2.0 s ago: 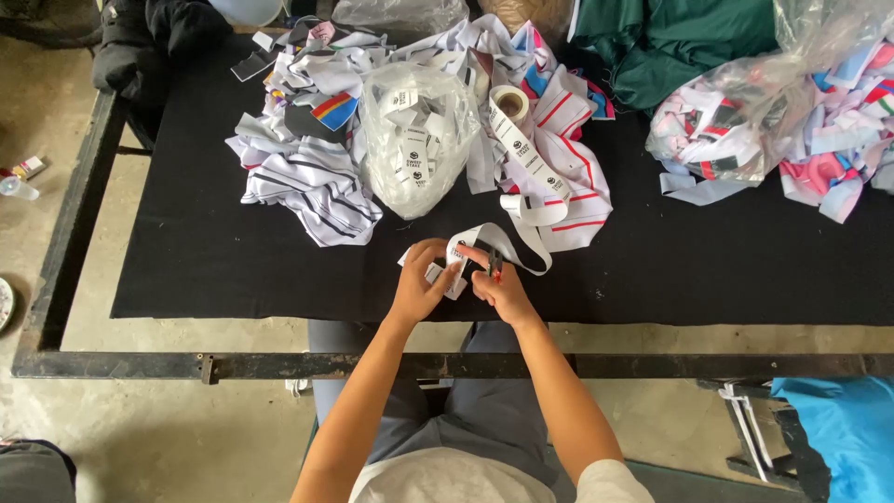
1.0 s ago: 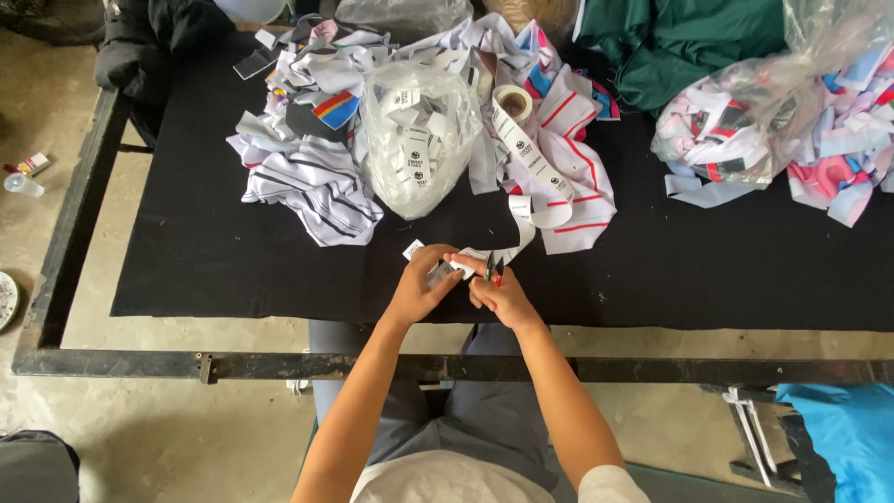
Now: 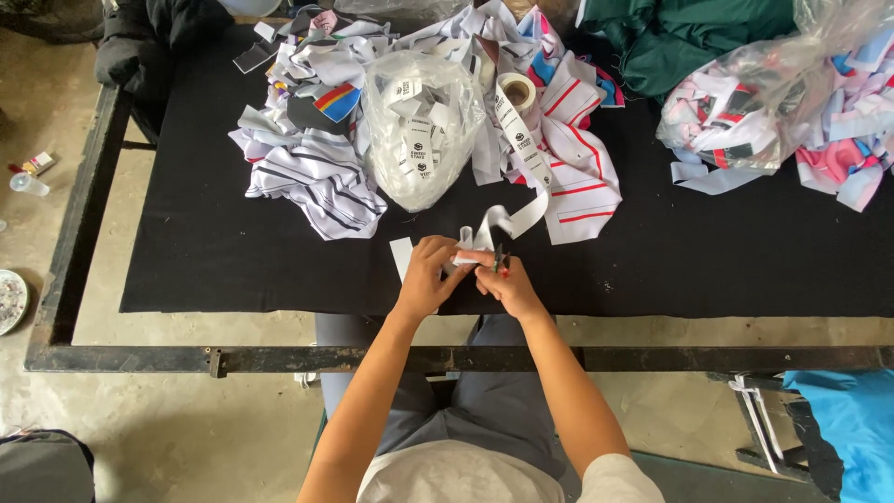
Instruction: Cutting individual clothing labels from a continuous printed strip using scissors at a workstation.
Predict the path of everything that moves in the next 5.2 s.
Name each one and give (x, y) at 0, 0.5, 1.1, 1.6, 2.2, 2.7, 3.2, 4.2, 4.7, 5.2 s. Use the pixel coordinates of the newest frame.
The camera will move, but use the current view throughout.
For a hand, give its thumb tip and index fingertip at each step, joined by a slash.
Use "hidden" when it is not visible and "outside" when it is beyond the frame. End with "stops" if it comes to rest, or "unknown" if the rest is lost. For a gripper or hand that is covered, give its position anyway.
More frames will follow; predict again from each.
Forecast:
white printed label strip: (485, 235) (500, 256) (453, 223) (489, 205) (476, 211) (475, 213) (472, 221) (488, 240) (468, 242) (453, 234)
red and black thread snips: (501, 263) (581, 246) (614, 262) (550, 248) (500, 263) (556, 237) (499, 254) (595, 249) (608, 252) (507, 263)
left hand: (472, 265)/(463, 254) (464, 292)/(455, 292) (312, 233)/(307, 204) (431, 239)/(438, 224) (458, 256)/(469, 233) (451, 239)/(442, 264) (486, 275)/(481, 262) (443, 233)/(434, 249) (342, 217)/(367, 244) (473, 260)/(468, 243)
right hand: (475, 273)/(465, 254) (571, 231)/(563, 206) (571, 236)/(588, 228) (534, 235)/(561, 213) (474, 259)/(482, 263) (526, 241)/(530, 213) (478, 264)/(471, 247) (561, 236)/(565, 232) (579, 241)/(581, 238) (489, 250)/(487, 250)

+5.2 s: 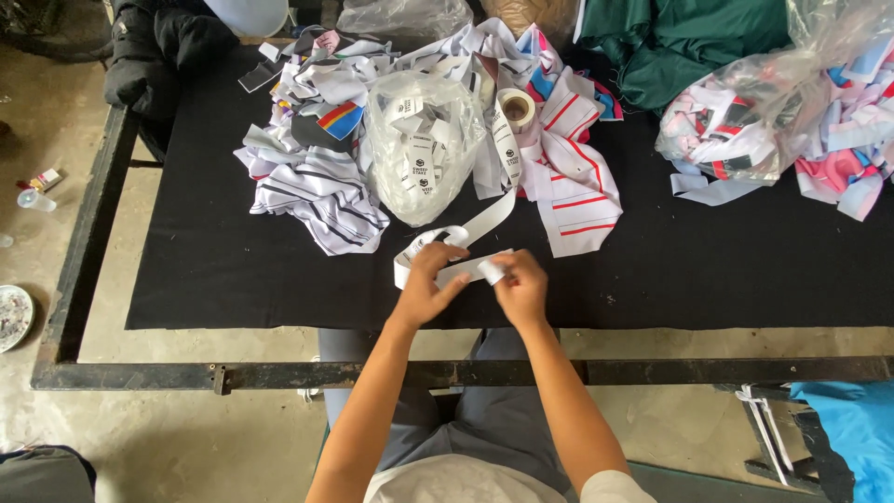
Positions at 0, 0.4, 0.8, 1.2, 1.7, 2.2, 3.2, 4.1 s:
red and black thread snips: (508, 277) (493, 280) (507, 280) (559, 276) (550, 276) (491, 293) (472, 303) (624, 284)
left hand: (474, 275)/(469, 258) (478, 280)/(474, 268) (477, 285)/(469, 277) (433, 257)/(429, 256) (466, 265)/(457, 249) (456, 260)/(450, 252) (467, 271)/(465, 273) (327, 249)/(331, 250)
right hand: (490, 264)/(488, 264) (481, 269)/(475, 268) (498, 264)/(491, 263) (549, 256)/(549, 251) (542, 254)/(546, 246) (488, 272)/(484, 251) (458, 289)/(479, 277) (614, 265)/(598, 276)

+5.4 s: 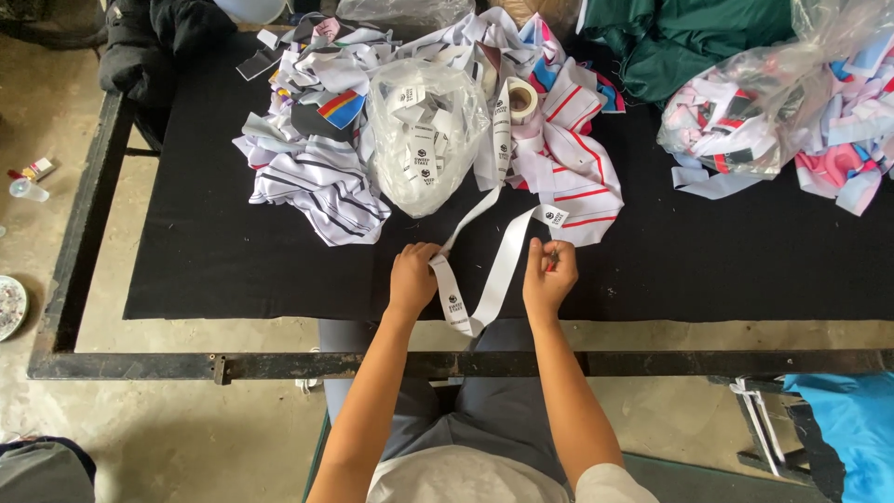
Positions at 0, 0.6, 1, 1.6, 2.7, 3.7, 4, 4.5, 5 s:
white printed label strip: (455, 296) (453, 275) (455, 265) (488, 230) (484, 240) (473, 236) (446, 247) (446, 248) (439, 238)
red and black thread snips: (550, 261) (509, 261) (550, 243) (564, 245) (553, 247) (489, 279) (550, 255) (519, 267) (504, 272)
left hand: (442, 262)/(442, 253) (468, 258)/(467, 264) (434, 237)/(439, 235) (440, 272)/(456, 231) (445, 249)/(438, 233) (445, 249)/(445, 229) (367, 233)/(354, 218) (437, 243)/(422, 222) (443, 243)/(433, 231)
right hand: (536, 241)/(542, 254) (483, 274)/(479, 252) (523, 248)/(520, 221) (552, 240)/(552, 215) (535, 249)/(525, 213) (464, 290)/(454, 291) (509, 258)/(511, 249) (494, 260)/(496, 255) (481, 269)/(477, 252)

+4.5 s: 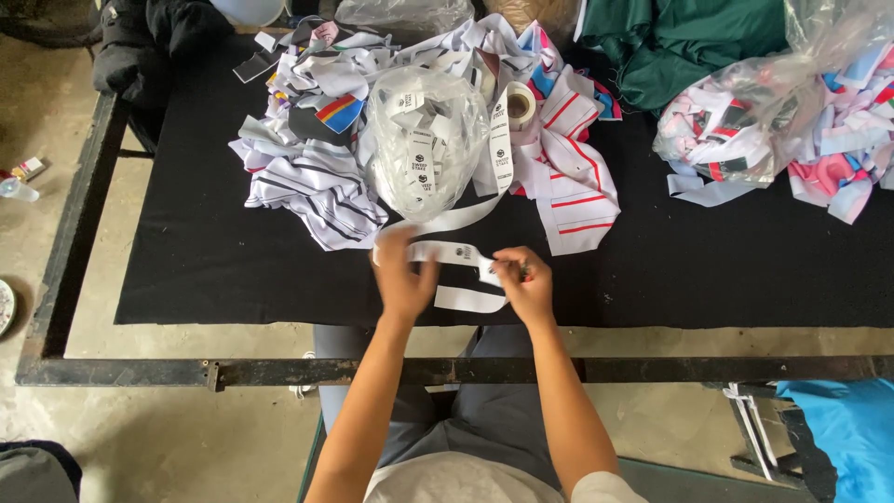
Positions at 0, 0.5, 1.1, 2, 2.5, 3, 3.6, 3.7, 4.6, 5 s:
white printed label strip: (444, 251) (438, 242) (434, 240) (447, 257) (440, 252) (445, 247) (427, 237) stops
red and black thread snips: (517, 271) (502, 277) (509, 265) (538, 261) (546, 253) (540, 252) (494, 272) (478, 272) (486, 257) (493, 257)
left hand: (435, 246)/(420, 226) (442, 247)/(431, 235) (460, 269)/(457, 236) (460, 262)/(446, 229) (474, 269)/(472, 233) (474, 276)/(486, 260) (457, 258)/(460, 234) (456, 262)/(468, 244) (453, 256)/(449, 239) (455, 263)/(454, 239)
right hand: (492, 264)/(494, 259) (479, 273)/(475, 256) (480, 280)/(468, 244) (506, 260)/(506, 233) (514, 256)/(506, 232) (512, 252)/(512, 232) (474, 269)/(472, 261) (463, 276)/(472, 263) (488, 269)/(486, 259) (489, 256)/(491, 252)

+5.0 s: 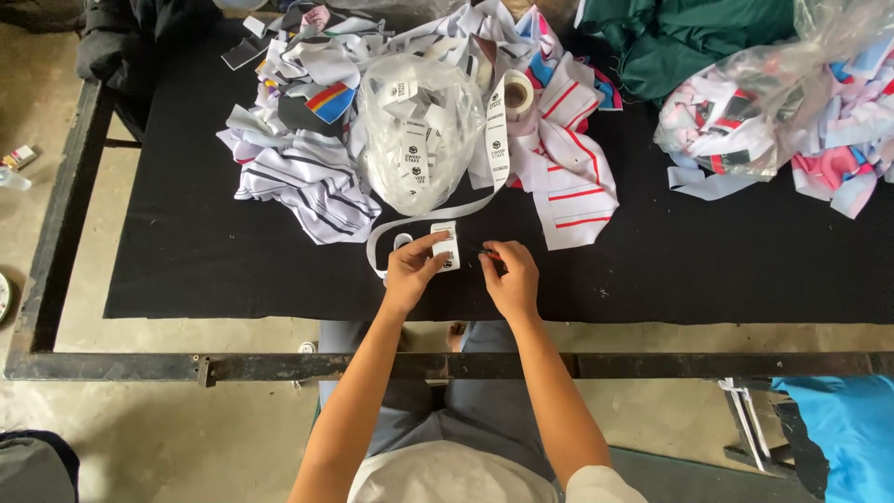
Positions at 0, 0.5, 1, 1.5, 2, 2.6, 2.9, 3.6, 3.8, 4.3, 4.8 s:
left hand: (446, 260)/(445, 236) (454, 272)/(453, 246) (461, 274)/(463, 247) stops
right hand: (481, 253)/(484, 249) (487, 256)/(498, 270) (478, 261)/(487, 271) stops

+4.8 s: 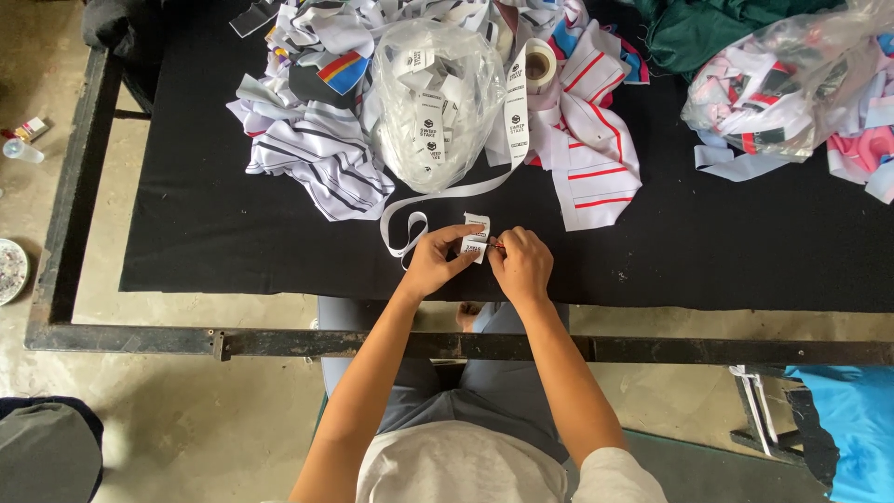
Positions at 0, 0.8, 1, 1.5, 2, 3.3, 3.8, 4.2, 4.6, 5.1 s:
red and black thread snips: (493, 245) (494, 244) (494, 245) (493, 245) (490, 244) (543, 221) (450, 84) (503, 206) (501, 251) (499, 253)
cut white label piece: hidden hidden hidden hidden hidden (485, 197) (431, 81) (428, 129) stops
left hand: (477, 255)/(482, 229) (477, 255)/(482, 229) (477, 256)/(482, 229) (477, 258)/(482, 229) (479, 258)/(484, 231) (473, 245)/(461, 200) (470, 246)/(463, 210) (468, 241)/(463, 217) (476, 248)/(475, 228) (476, 249)/(476, 234)
right hand: (495, 243)/(502, 253) (494, 244)/(503, 253) (495, 242)/(503, 253) (495, 242)/(502, 253) (495, 250)/(499, 252) (504, 216)/(505, 185) (436, 104)/(441, 95) (488, 205)/(489, 199) (484, 251)/(484, 238) (483, 252)/(484, 247)

